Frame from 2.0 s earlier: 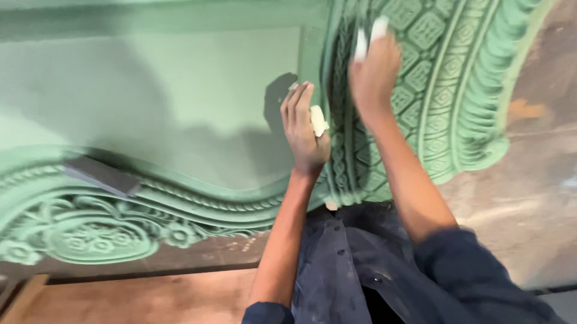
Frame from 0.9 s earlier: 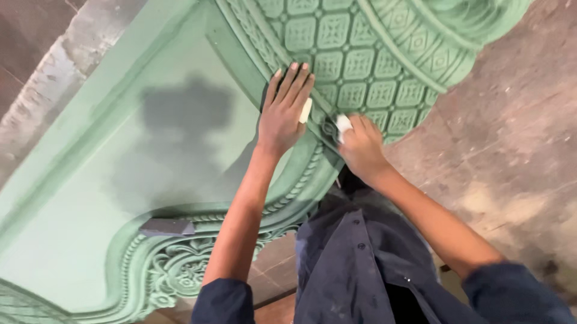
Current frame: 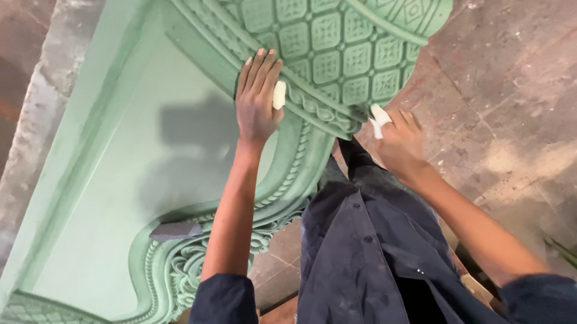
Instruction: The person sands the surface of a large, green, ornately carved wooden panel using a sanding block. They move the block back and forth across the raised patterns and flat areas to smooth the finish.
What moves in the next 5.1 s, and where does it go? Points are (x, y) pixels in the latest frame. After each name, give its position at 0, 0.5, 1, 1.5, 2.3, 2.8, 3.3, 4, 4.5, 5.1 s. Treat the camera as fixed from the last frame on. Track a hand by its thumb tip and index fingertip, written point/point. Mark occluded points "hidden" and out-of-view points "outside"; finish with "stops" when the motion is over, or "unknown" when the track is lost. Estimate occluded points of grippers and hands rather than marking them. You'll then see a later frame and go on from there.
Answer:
small dark folded sandpaper piece: (371, 113) (318, 108) (272, 58) outside outside (324, 101) (378, 129) (307, 95) outside outside
left hand: (276, 85)/(278, 61) (274, 88)/(272, 60) (272, 82)/(255, 48) (257, 75)/(233, 47) (258, 76)/(215, 56) (247, 77)/(212, 55) (248, 75)/(215, 49) (242, 76)/(214, 52) (249, 81)/(218, 53) (294, 17)/(299, 13)
right hand: (372, 135)/(373, 115) (336, 137)/(323, 119) (291, 99)/(276, 65) (245, 37)/outside (217, 6)/outside (340, 124)/(320, 95) (397, 150)/(380, 125) (327, 119)/(303, 91) (234, 29)/outside (311, 24)/outside

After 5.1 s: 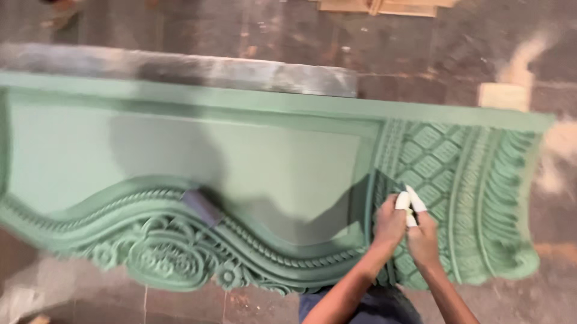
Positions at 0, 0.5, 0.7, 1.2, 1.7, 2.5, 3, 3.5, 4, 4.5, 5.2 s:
small dark folded sandpaper piece: (396, 152) (404, 167) (375, 135) (368, 129) (370, 134) (373, 152) (378, 151) (386, 143) (363, 156) (368, 162) (399, 209)
left hand: (405, 198)/(406, 197) (407, 172)/(400, 170) (379, 151)/(382, 142) (374, 141)/(373, 138) (379, 148)/(384, 138) (384, 167)/(388, 158) (390, 162)/(394, 149) (394, 162)/(397, 153) (377, 164)/(368, 165) (390, 170)/(382, 172) (391, 205)/(384, 188)
right hand: (412, 211)/(413, 190) (412, 195)/(414, 176) (436, 170)/(442, 157) (424, 179)/(434, 163) (431, 180)/(441, 164) (431, 173)/(443, 156) (429, 170)/(445, 148) (431, 168)/(449, 149) (431, 169)/(449, 150) (431, 169)/(449, 150) (401, 219)/(394, 201)

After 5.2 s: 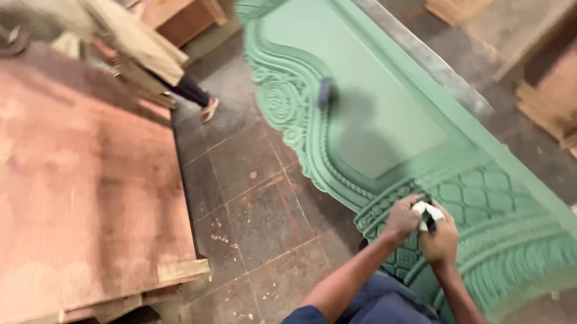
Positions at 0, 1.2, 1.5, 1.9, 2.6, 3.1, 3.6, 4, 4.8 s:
small dark folded sandpaper piece: (426, 212) (454, 202) (445, 196) (455, 199) (462, 209) (478, 195) (479, 190) (487, 196) (492, 201)
left hand: (424, 205)/(432, 193) (459, 199)/(464, 191) (458, 188)/(458, 184) (446, 195)/(456, 187) (450, 185)/(463, 181) (459, 178)/(475, 189) (457, 174)/(476, 187) (476, 210)/(476, 203) (479, 208)/(485, 206)
right hand: (421, 216)/(430, 202) (455, 206)/(461, 194) (445, 202)/(454, 190) (441, 201)/(461, 187) (456, 203)/(456, 189) (471, 195)/(477, 179) (486, 195)/(492, 175) (497, 198)/(502, 176) (519, 204)/(513, 179)

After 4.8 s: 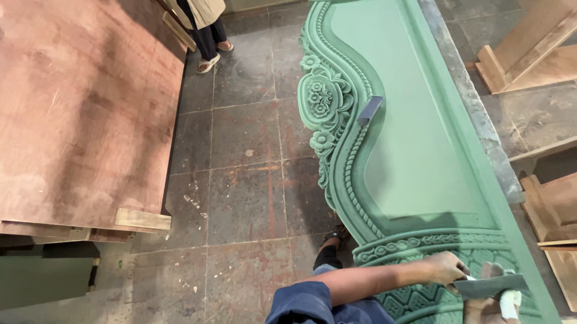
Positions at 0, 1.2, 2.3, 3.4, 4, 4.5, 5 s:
small dark folded sandpaper piece: (490, 286) (471, 308) (477, 292) (478, 312) outside (523, 318) (481, 310)
left hand: (477, 288)/(481, 287) (464, 315)/(478, 319) (443, 291)/(464, 289) (449, 307)/(465, 300) (449, 303)/(467, 296) (451, 286)/(460, 272) (447, 284)/(459, 269)
right hand: (518, 302)/(518, 274) (488, 309)/(484, 296) (474, 298)/(479, 297) (468, 318)/(476, 319) outside (491, 312)/(486, 295) (478, 316)/(481, 308)

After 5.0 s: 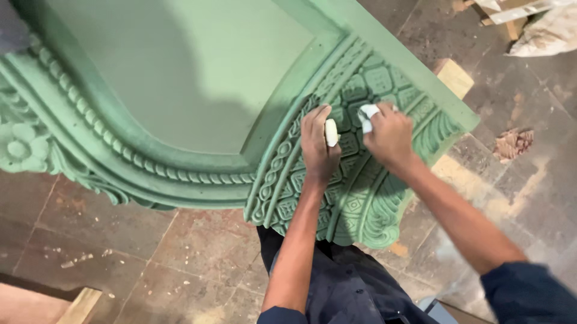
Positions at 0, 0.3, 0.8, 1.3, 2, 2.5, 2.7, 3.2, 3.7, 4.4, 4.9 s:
small dark folded sandpaper piece: (368, 115) (350, 114) (355, 113) (368, 143) (379, 123) (384, 122) (386, 120) (374, 124) (371, 135) (362, 157) (352, 151)
left hand: (331, 129)/(330, 108) (333, 128)/(329, 106) (340, 125)/(334, 106) (339, 123)/(335, 106) (310, 149)/(294, 126) (316, 145)/(297, 124) (320, 142)/(298, 122) (321, 139)/(301, 121) (325, 138)/(315, 120) (341, 159)/(346, 152) (337, 149)/(348, 136)
right hand: (369, 123)/(367, 113) (358, 127)/(362, 114) (359, 126)/(363, 116) (369, 150)/(370, 142) (359, 141)/(350, 128) (366, 137)/(354, 129) (365, 135)/(353, 128) (362, 142)/(349, 133) (365, 141)/(363, 138) (368, 154)/(369, 142) (357, 157)/(353, 129)

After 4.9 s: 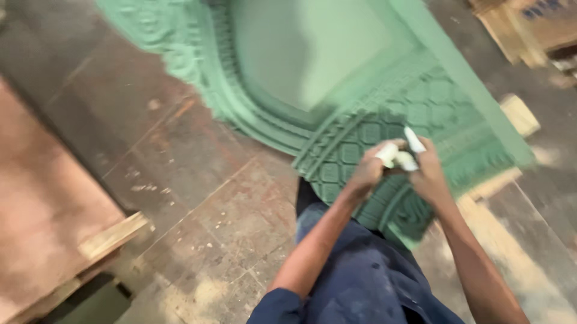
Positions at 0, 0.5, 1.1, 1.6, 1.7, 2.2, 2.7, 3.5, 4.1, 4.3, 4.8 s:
small dark folded sandpaper piece: (402, 155) (410, 152) (412, 151) (426, 149) (428, 149) (430, 137) (456, 126) (457, 132) (444, 130) (440, 129) (429, 127)
left hand: (390, 147)/(403, 142) (404, 150)/(401, 142) (411, 154)/(413, 143) (424, 160)/(425, 142) (424, 162)/(424, 145) (392, 134)/(384, 114) (393, 137)/(390, 114) (393, 136)/(388, 112) (395, 134)/(390, 112) (396, 133)/(389, 111) (393, 138)/(391, 113)
right hand: (406, 161)/(409, 135) (414, 140)/(414, 130) (423, 150)/(426, 140) (427, 157)/(432, 144) (426, 156)/(430, 143) (429, 143)/(425, 137) (430, 143)/(424, 135) (425, 138)/(422, 131) (432, 152)/(427, 141) (437, 145)/(429, 134) (423, 129)/(426, 125)

